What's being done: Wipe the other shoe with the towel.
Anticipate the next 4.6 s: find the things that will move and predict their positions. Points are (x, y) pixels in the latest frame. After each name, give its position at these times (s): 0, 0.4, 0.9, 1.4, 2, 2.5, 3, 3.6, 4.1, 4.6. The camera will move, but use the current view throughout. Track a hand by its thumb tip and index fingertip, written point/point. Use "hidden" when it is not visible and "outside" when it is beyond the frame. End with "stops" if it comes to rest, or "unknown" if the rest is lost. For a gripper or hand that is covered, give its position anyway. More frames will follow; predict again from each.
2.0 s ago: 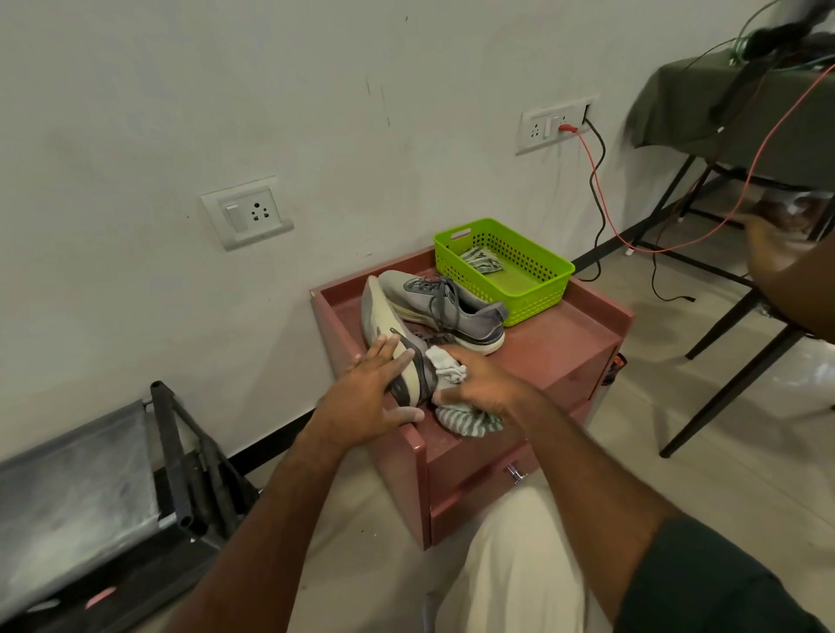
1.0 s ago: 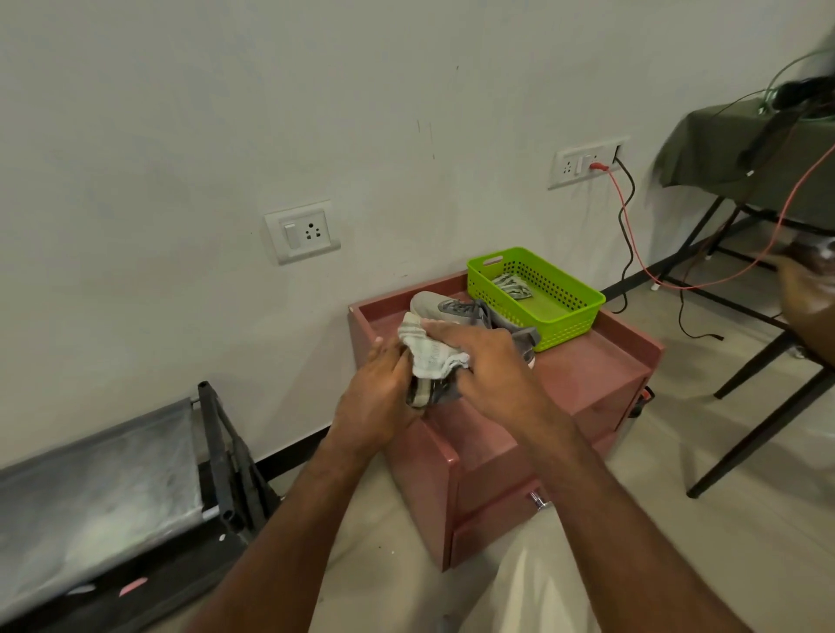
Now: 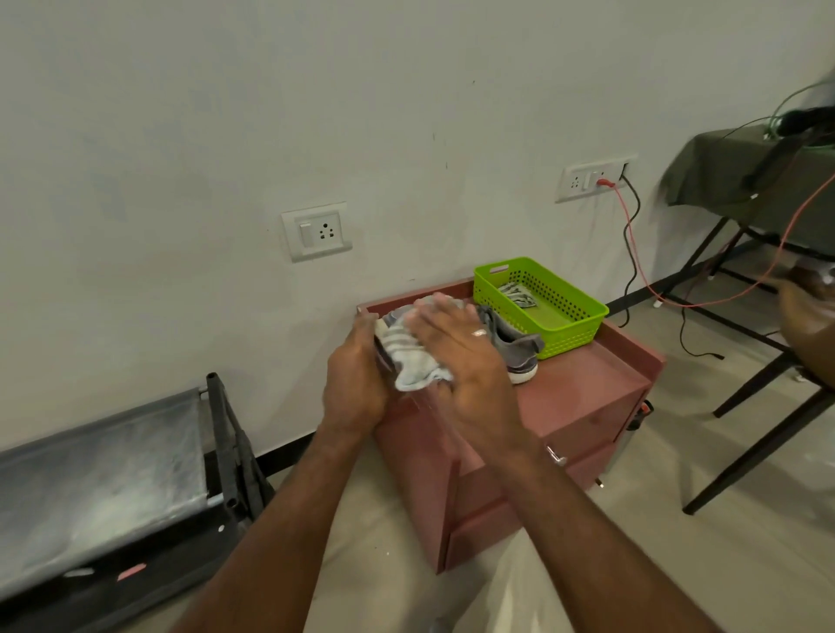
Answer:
grey sneaker: (394, 342) (417, 332) (388, 321) (393, 330) (417, 334) (416, 337) (416, 337) (399, 345) (383, 345) (404, 358)
striped towel: (411, 352) (473, 322) (396, 364) (429, 358) (380, 385) (474, 340) (422, 382) (479, 346) (419, 363) (443, 379)
left hand: (420, 360)/(385, 326) (430, 366)/(385, 324) (386, 342)/(367, 336) (409, 357)/(371, 345) (390, 359)/(377, 361) (419, 389)/(386, 330) (420, 396)/(403, 338) (404, 390)/(362, 338) (404, 379)/(359, 346) (418, 419)/(365, 399)
right hand: (434, 360)/(419, 324) (494, 339)/(485, 291) (416, 377)/(390, 333) (441, 379)/(423, 333) (411, 399)/(377, 352) (476, 359)/(465, 313) (430, 384)/(414, 363) (491, 372)/(478, 325) (440, 380)/(423, 337) (426, 353)/(428, 381)

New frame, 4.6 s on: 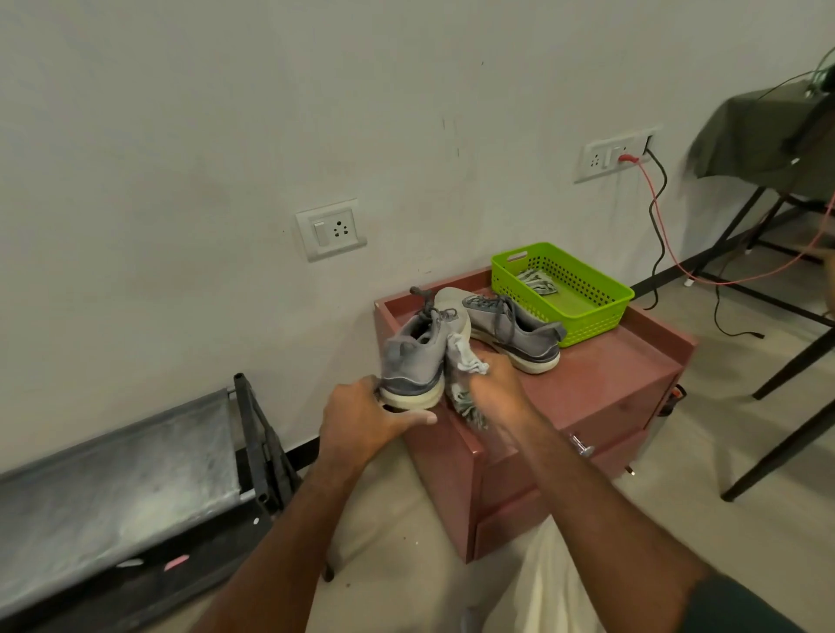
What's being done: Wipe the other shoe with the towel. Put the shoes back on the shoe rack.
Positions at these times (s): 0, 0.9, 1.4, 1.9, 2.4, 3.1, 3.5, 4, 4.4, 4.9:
grey sneaker: (421, 352) (449, 359) (444, 354) (441, 351) (432, 327) (196, 397) (112, 473) (154, 466) (146, 467) (127, 475)
grey sneaker: (502, 328) (502, 328) (502, 328) (497, 321) (499, 331) (279, 396) (176, 450) (197, 442) (199, 442) (190, 448)
striped towel: (463, 372) (547, 359) (563, 384) (586, 386) stops
left hand: (438, 413)/(385, 395) (485, 389)/(461, 398) (502, 392)/(477, 359) (506, 389)/(485, 366) (466, 369)/(459, 348) (152, 501)/(148, 475) (36, 586)/(30, 558) (86, 555)/(78, 514) (57, 560)/(63, 504) (301, 401)/(305, 395)
right hand: (443, 347)/(448, 375) (563, 352)/(567, 356) (580, 411)/(567, 387) (524, 362)/(534, 329) (525, 345)/(529, 330) (277, 433)/(299, 419) (139, 485)/(165, 471) (119, 515)/(141, 486) (142, 537)/(148, 486) (391, 414)/(381, 409)

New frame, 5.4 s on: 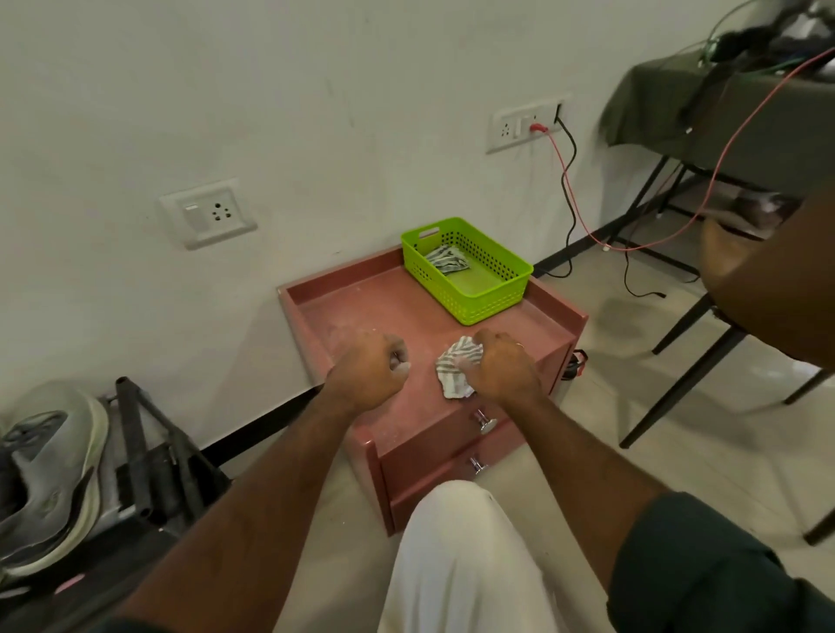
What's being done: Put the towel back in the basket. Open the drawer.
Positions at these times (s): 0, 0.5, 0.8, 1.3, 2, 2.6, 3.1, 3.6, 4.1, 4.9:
striped towel: (459, 365) (462, 359) (480, 255) (456, 280) (468, 273) (468, 273) (468, 273) (468, 273) (468, 273) hidden
red drawer: (481, 416) (481, 416) (481, 416) (481, 416) (481, 416) (480, 421) (498, 431) (510, 446) (534, 474) (461, 476)
left hand: (401, 369)/(402, 374) (401, 356)/(402, 359) (405, 320)/(407, 323) (398, 300)/(397, 303) (405, 367)/(400, 372) (414, 393)/(413, 398) (416, 413)/(419, 418) (435, 441)/(436, 444) (442, 438)/(439, 443) outside
right hand: (457, 365)/(478, 344) (455, 355)/(470, 345) (481, 248)/(491, 244) (452, 264)/(475, 259) (469, 356)/(469, 363) (485, 433)/(480, 434) (499, 456)/(499, 452) (491, 466)/(495, 445) (534, 503)/(530, 487) outside

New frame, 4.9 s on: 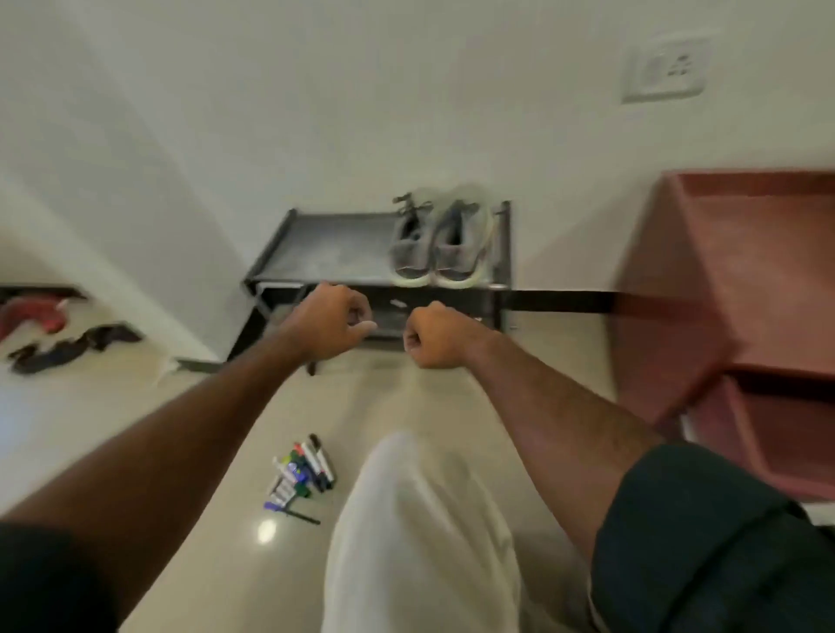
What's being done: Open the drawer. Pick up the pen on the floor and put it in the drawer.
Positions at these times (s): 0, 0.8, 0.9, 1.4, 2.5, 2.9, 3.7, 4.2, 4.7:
black pen with blue cap: (291, 513) (291, 513) (291, 513) (282, 515) (272, 511) (278, 513) (373, 344) (779, 336) (825, 422)
blue and yellow glue stick: (295, 472) (295, 472) (295, 472) (295, 472) (295, 472) (284, 478) (412, 332) outside outside
left hand: (359, 332)/(353, 337) (275, 483)/(268, 492) (289, 493)/(282, 505) (302, 509)/(290, 531) (289, 517)/(291, 525) (294, 521)/(294, 527) (376, 363)/(369, 371) (735, 373)/(730, 370) (801, 438)/(781, 421)
right hand: (409, 349)/(404, 358) (311, 444)/(312, 444) (317, 455)/(319, 453) (317, 465)/(326, 461) (285, 482)/(295, 467) (283, 480)/(288, 468) (419, 342)/(414, 346) outside outside

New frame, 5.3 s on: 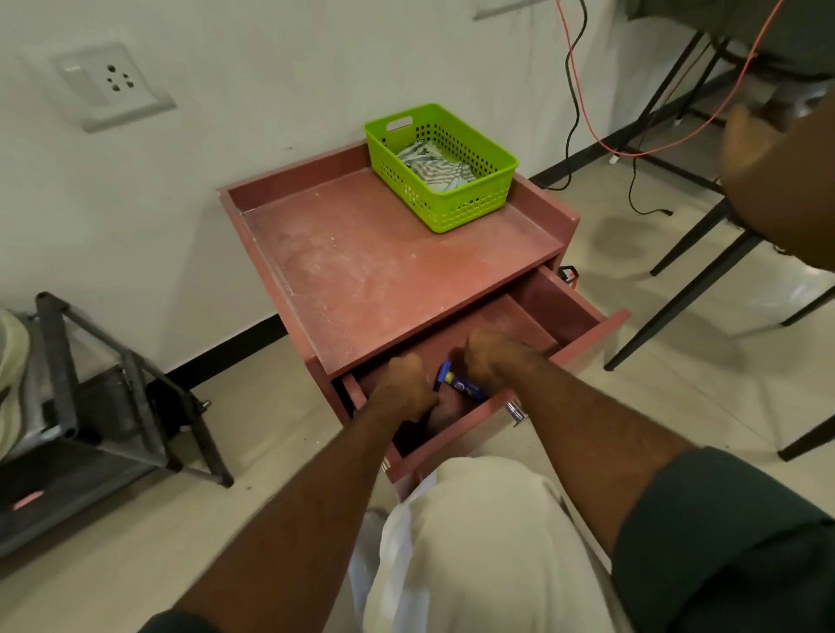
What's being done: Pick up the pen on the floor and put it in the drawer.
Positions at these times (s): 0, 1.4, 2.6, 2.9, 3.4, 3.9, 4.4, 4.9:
white marker with green cap: outside outside outside outside outside (92, 514) (453, 369) (468, 363)
small white battery: outside outside outside outside outside outside (398, 402) (423, 381)
left hand: (439, 398)/(419, 393) outside outside outside outside (34, 492)/(19, 502) (396, 405)/(386, 405) (425, 378)/(407, 369)
right hand: (467, 370)/(477, 372) outside outside outside outside (164, 505)/(189, 511) (469, 377)/(502, 375) (479, 370)/(480, 362)

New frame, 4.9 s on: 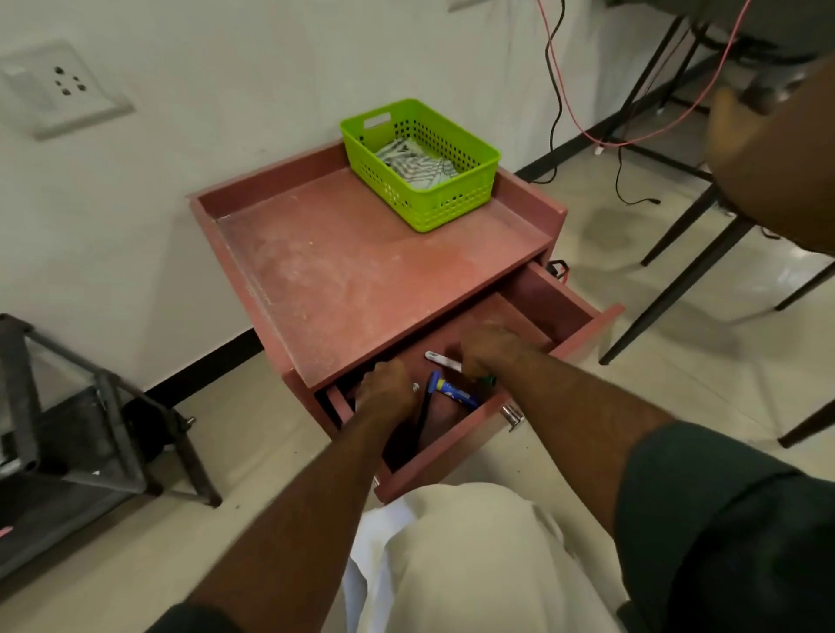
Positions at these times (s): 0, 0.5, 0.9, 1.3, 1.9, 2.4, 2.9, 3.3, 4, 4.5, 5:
white marker with green cap: (459, 367) (452, 364) (452, 384) stops
small white battery: (414, 388) (419, 425) stops
small white battery: outside outside outside outside outside outside outside outside outside outside (408, 393)
dark pen with teal cap: outside outside outside outside outside outside outside outside outside (124, 475) (481, 388)
left hand: (415, 384)/(396, 376) (424, 388)/(409, 389) (266, 376)/(254, 358) outside outside outside outside outside outside outside (400, 411)/(389, 416)
right hand: (470, 374)/(472, 365) (452, 375)/(457, 365) (355, 336)/(343, 294) outside outside outside outside outside outside (113, 492)/(131, 500) (480, 378)/(485, 383)

